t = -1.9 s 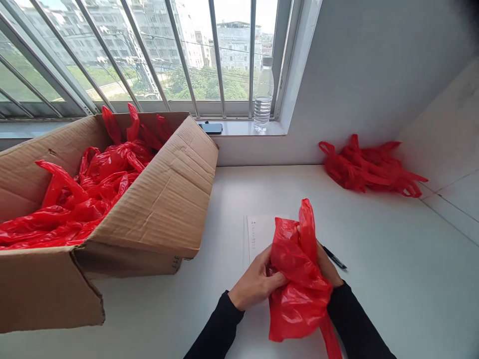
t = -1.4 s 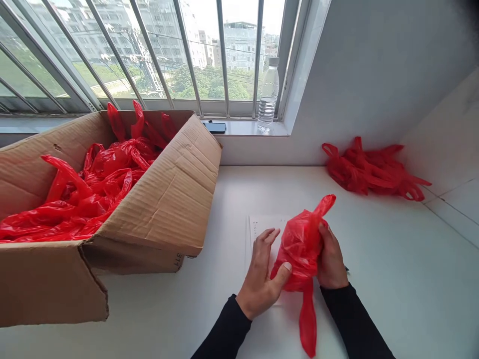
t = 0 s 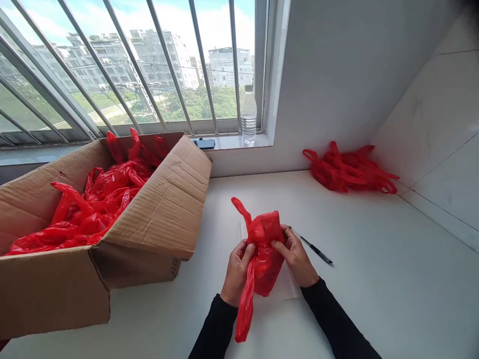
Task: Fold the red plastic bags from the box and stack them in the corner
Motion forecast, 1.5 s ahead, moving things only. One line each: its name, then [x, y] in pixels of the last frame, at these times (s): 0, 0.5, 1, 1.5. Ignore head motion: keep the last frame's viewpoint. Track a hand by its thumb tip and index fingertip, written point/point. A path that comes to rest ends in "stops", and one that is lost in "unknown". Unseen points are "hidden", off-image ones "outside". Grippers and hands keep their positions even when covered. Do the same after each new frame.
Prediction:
red plastic bag: [263, 251] [261, 246] [262, 250] [256, 242]
left hand: [258, 243]/[260, 244] [256, 247]/[255, 238] [259, 248]/[258, 239] [254, 246]/[246, 231]
right hand: [273, 238]/[270, 230] [271, 240]/[267, 229] [271, 238]/[266, 234] [266, 248]/[260, 229]

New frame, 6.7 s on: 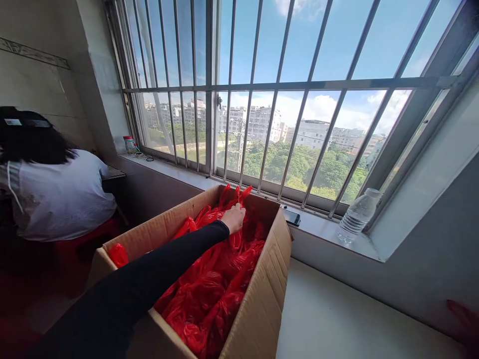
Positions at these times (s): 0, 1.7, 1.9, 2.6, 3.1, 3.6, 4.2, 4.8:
red plastic bag: [236, 229] hidden [246, 223] stops

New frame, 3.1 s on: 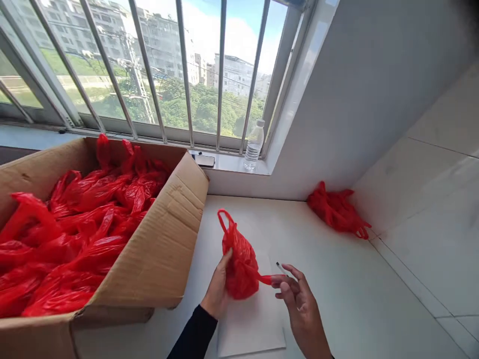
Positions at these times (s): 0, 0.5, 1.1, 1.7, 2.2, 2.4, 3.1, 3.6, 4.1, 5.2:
red plastic bag: [240, 264] [249, 328] [248, 358] outside [259, 345] [257, 350] [253, 354] outside outside outside
left hand: [236, 251]/[245, 249] [248, 313]/[252, 304] [244, 346]/[248, 334] [255, 358]/[257, 336] outside/[258, 329] outside/[256, 327] outside/[252, 330] [246, 351]/[254, 339] outside/[257, 343] outside/[261, 342]
right hand: [286, 280]/[283, 265] [266, 298]/[255, 294] [265, 337]/[258, 320] [276, 339]/[265, 323] [277, 344]/[266, 317] [273, 342]/[263, 321] [274, 340]/[261, 322] [273, 346]/[259, 329] [276, 344]/[263, 327] [286, 326]/[277, 315]

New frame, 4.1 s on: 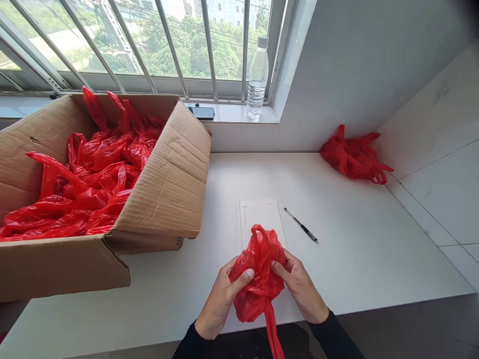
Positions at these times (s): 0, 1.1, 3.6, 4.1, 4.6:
red plastic bag: [257, 272] [268, 268] [151, 157] [144, 143] [144, 143]
black and clear pen: [302, 225] [302, 225] hidden hidden [290, 227]
left hand: [253, 268]/[260, 259] [261, 289]/[262, 258] [148, 133]/[142, 130] [116, 87]/[123, 89] [245, 249]/[256, 243]
right hand: [273, 258]/[264, 248] [283, 248]/[277, 241] unknown

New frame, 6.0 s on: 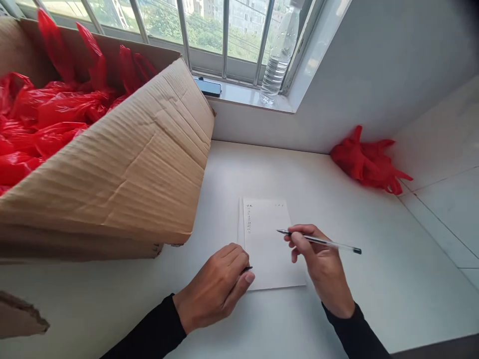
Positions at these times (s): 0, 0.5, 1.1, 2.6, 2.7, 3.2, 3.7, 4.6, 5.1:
black and clear pen: [320, 241] [307, 250] [318, 255] [301, 256] [301, 257] [308, 253] [298, 249] [274, 261] [304, 224]
black pen cap: [247, 269] [251, 276] [253, 277] [252, 276] [252, 276] [250, 272] [248, 248] [248, 262] [326, 218]
left hand: [250, 272]/[247, 282] [252, 276]/[254, 281] [249, 268]/[256, 277] [248, 270]/[254, 275] [248, 270]/[254, 276] [247, 269]/[251, 272] [243, 256]/[254, 243] [249, 268]/[247, 274] [236, 247]/[246, 239]
right hand: [303, 230]/[295, 231] [270, 233]/[269, 233] [276, 231]/[270, 226] [266, 239]/[260, 239] [265, 240]/[260, 239] [272, 236]/[266, 232] [267, 240]/[268, 241] [270, 237]/[253, 233] [305, 215]/[302, 210]

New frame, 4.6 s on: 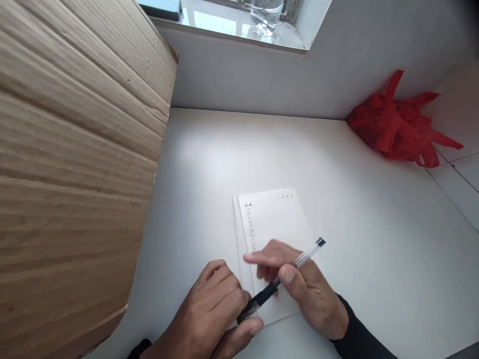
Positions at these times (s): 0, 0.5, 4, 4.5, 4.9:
black and clear pen: [283, 279] [317, 223] [315, 216] stops
black pen cap: [248, 312] [368, 228] hidden hidden hidden
left hand: [249, 314]/[247, 324] [228, 278]/[243, 264] [141, 233]/[167, 218] unknown
right hand: [280, 267]/[252, 260] [331, 223]/[323, 211] [277, 264]/[272, 230] [298, 264]/[295, 234] [352, 189]/[346, 176]

